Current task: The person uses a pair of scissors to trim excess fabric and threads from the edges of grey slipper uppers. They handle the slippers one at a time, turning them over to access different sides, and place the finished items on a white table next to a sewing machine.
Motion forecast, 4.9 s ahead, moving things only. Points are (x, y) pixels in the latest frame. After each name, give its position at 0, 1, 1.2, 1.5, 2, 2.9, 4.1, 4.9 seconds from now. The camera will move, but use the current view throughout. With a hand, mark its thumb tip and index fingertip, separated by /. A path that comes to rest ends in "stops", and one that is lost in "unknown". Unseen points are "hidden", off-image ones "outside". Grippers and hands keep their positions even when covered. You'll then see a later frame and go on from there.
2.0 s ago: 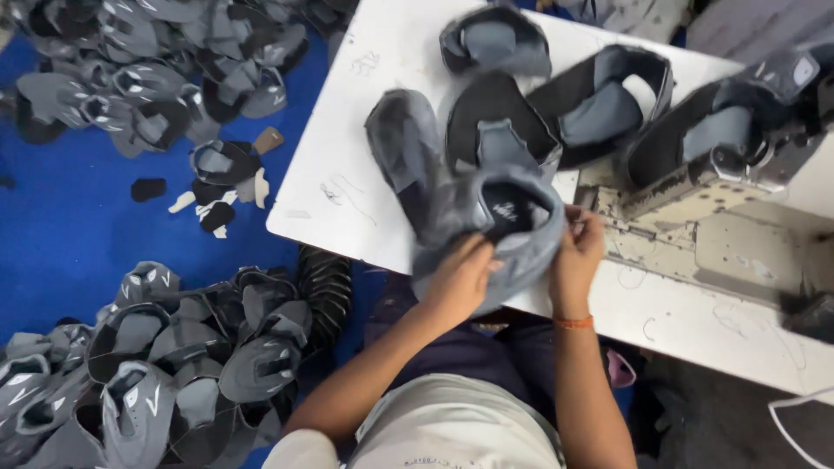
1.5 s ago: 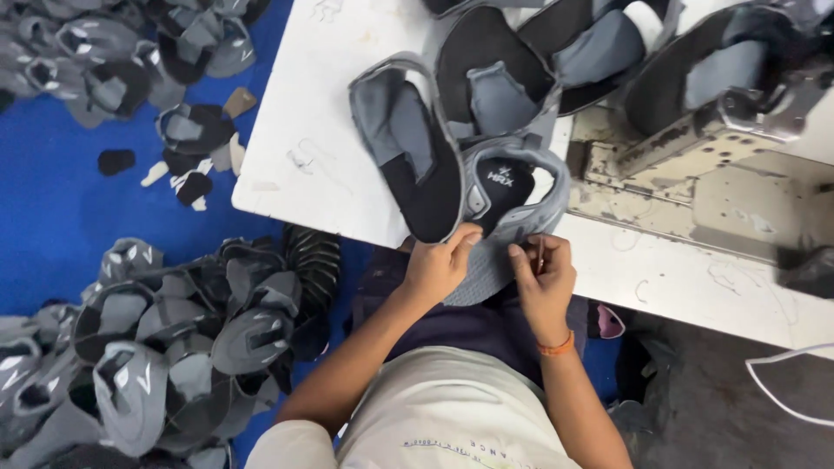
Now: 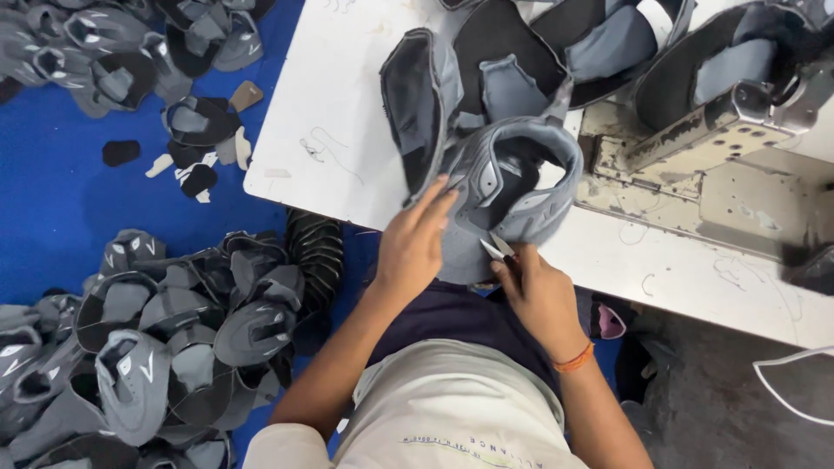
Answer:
small thread scissors: (499, 251) (475, 234) (475, 227) (508, 241) (608, 281) (531, 250) (525, 254) (506, 246)
grey shoe upper with white logo: (506, 198) (503, 201) (501, 200) (493, 197) (531, 181) (541, 227) (526, 232) (525, 233)
grey shoe upper with black lining: (420, 111) (422, 123) (421, 104) (445, 127) stops
left hand: (443, 218)/(447, 190) (446, 218)/(448, 212) (445, 216)/(435, 216) (437, 215)/(411, 180) (531, 259)/(545, 245) (508, 237)/(494, 232) (483, 209)/(474, 212) (486, 228)/(481, 226)
right hand: (495, 265)/(514, 252) (471, 244)/(490, 240) (474, 240)/(492, 239) (501, 251)/(516, 240) (595, 278)/(614, 270) (522, 266)/(546, 260) (522, 270)/(539, 262) (501, 257)/(524, 253)

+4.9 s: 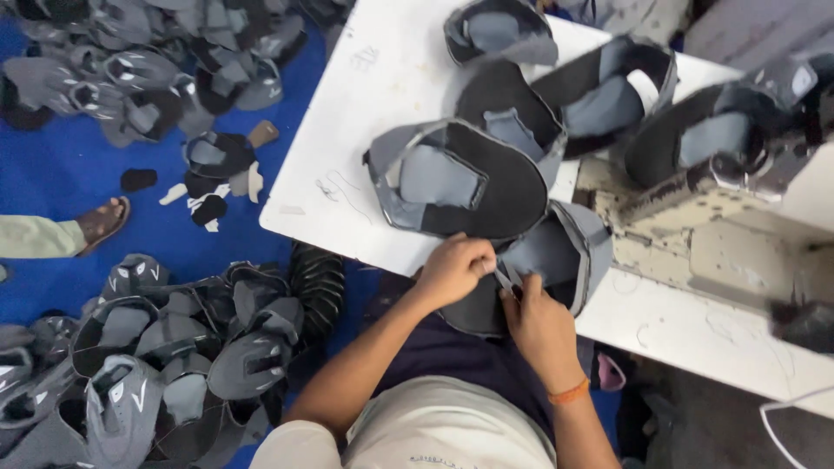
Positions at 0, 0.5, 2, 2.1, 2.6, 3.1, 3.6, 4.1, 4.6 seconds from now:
small thread scissors: (509, 281) (513, 273) (527, 281) (527, 279) (581, 288) (596, 288) (601, 286) (603, 285) (610, 291)
left hand: (491, 264)/(486, 261) (471, 237)/(470, 241) (467, 234)/(463, 236) (466, 233)/(462, 233) (431, 221)/(432, 201) (543, 277)/(547, 267) (405, 222)/(408, 219) (534, 256)/(528, 216) (441, 294)/(478, 297)
right hand: (504, 292)/(527, 289) (507, 288)/(525, 284) (516, 289)/(534, 281) (516, 290)/(535, 281) (569, 303)/(563, 291) (589, 296)/(573, 290) (594, 295)/(576, 287) (589, 291)/(579, 283) (592, 287)/(591, 280)

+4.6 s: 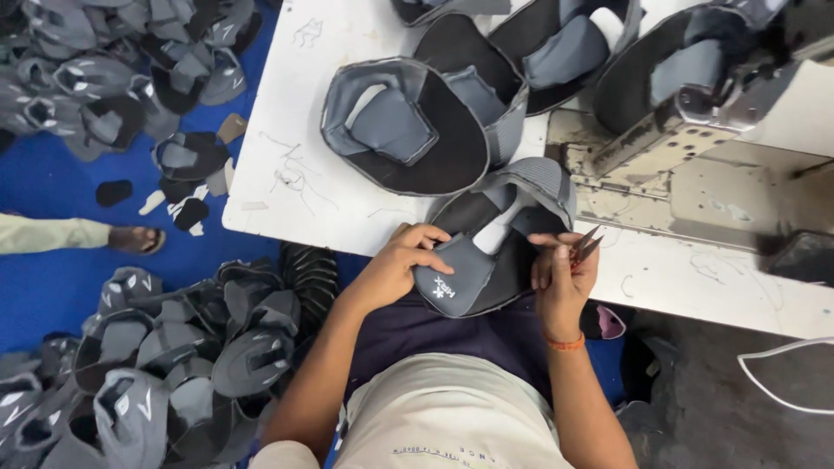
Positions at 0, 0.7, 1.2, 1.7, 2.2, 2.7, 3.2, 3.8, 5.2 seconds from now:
small thread scissors: (584, 248) (564, 252) (551, 260) (464, 221) (451, 225) (450, 219) (478, 213) (512, 248) (593, 235)
grey shoe upper with white logo: (495, 238) (491, 244) (492, 243) (488, 246) (486, 248) (485, 245) (489, 250) (489, 266) (489, 214)
left hand: (415, 273)/(451, 271) (431, 240)/(423, 219) (425, 203)/(430, 195) (429, 210)/(427, 210) (426, 215)/(424, 213) (423, 221)/(430, 222) (394, 201)/(398, 202) (421, 261)/(458, 249) (432, 253)/(431, 225)
right hand: (565, 246)/(563, 239) (542, 251)/(546, 245) (530, 250)/(535, 245) (459, 238)/(481, 224) (449, 240)/(470, 228) (446, 229)/(465, 225) (475, 226)/(487, 220) (494, 242)/(501, 240) (573, 229)/(569, 227)

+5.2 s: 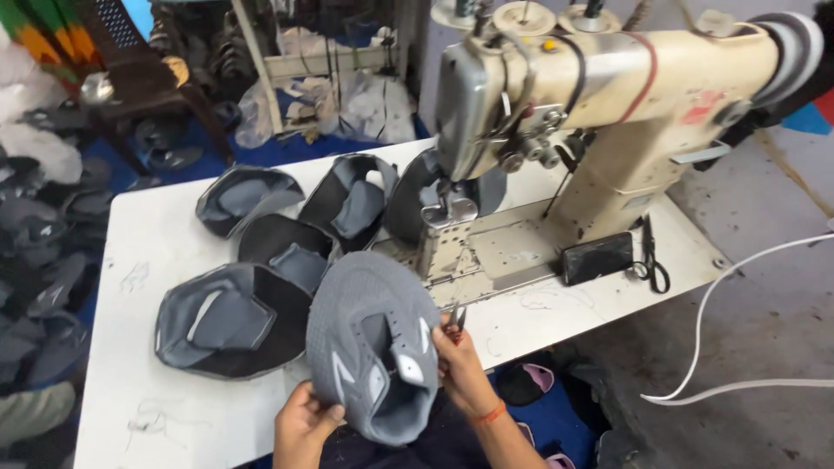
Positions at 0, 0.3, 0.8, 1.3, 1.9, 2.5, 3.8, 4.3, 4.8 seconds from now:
small thread scissors: (456, 324) (441, 326) (440, 331) (447, 340) (461, 346) (487, 366) (491, 350) (449, 349) (437, 346)
grey shoe upper with white logo: (374, 347) (363, 353) (355, 351) (366, 353) (378, 361) (392, 388) (404, 395) outside hidden
grey shoe upper with black lining: (235, 320) (235, 320) (235, 320) (235, 320) (235, 320) (235, 320) (235, 320) (235, 320) (279, 348)
left hand: (342, 407)/(334, 380) (338, 416)/(326, 388) (319, 430)/(307, 399) (328, 425)/(314, 399) (339, 424)/(343, 394) (302, 387)/(335, 383) (354, 449)/(353, 393) outside (319, 347)/(292, 320)
right hand: (439, 327)/(437, 326) (422, 336)/(419, 334) (420, 339)/(419, 335) (428, 346)/(426, 342) (443, 351)/(439, 342) (472, 395)/(468, 388) (480, 350)/(458, 344) (435, 354)/(429, 363) (423, 350)/(419, 353)

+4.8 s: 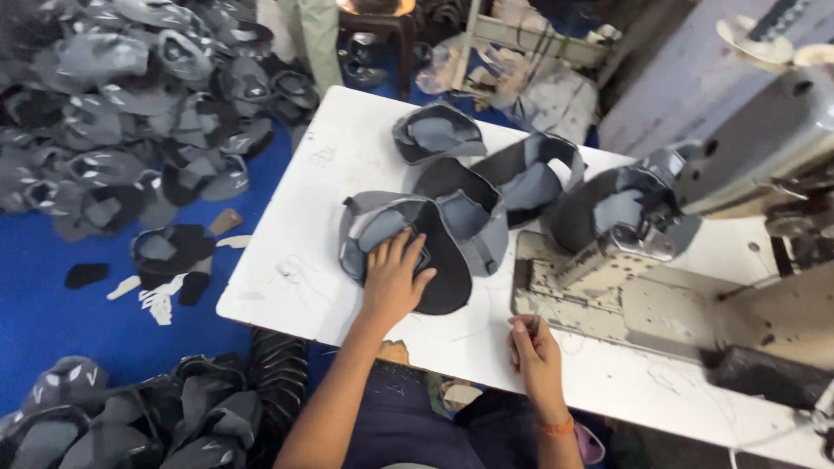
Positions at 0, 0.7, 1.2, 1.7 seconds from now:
grey shoe upper with black lining: (404, 251) (374, 257) (270, 306) (275, 240)
grey shoe upper with black lining: (464, 208) (452, 213) (332, 246) (328, 178)
grey shoe upper with black lining: (437, 132) (437, 132) (275, 182) hidden
grey shoe upper with black lining: (528, 176) (528, 176) (387, 175) (341, 124)
left hand: (432, 270)/(421, 235) (468, 270)/(446, 245) (364, 289)/(331, 284) (379, 207)/(350, 205)

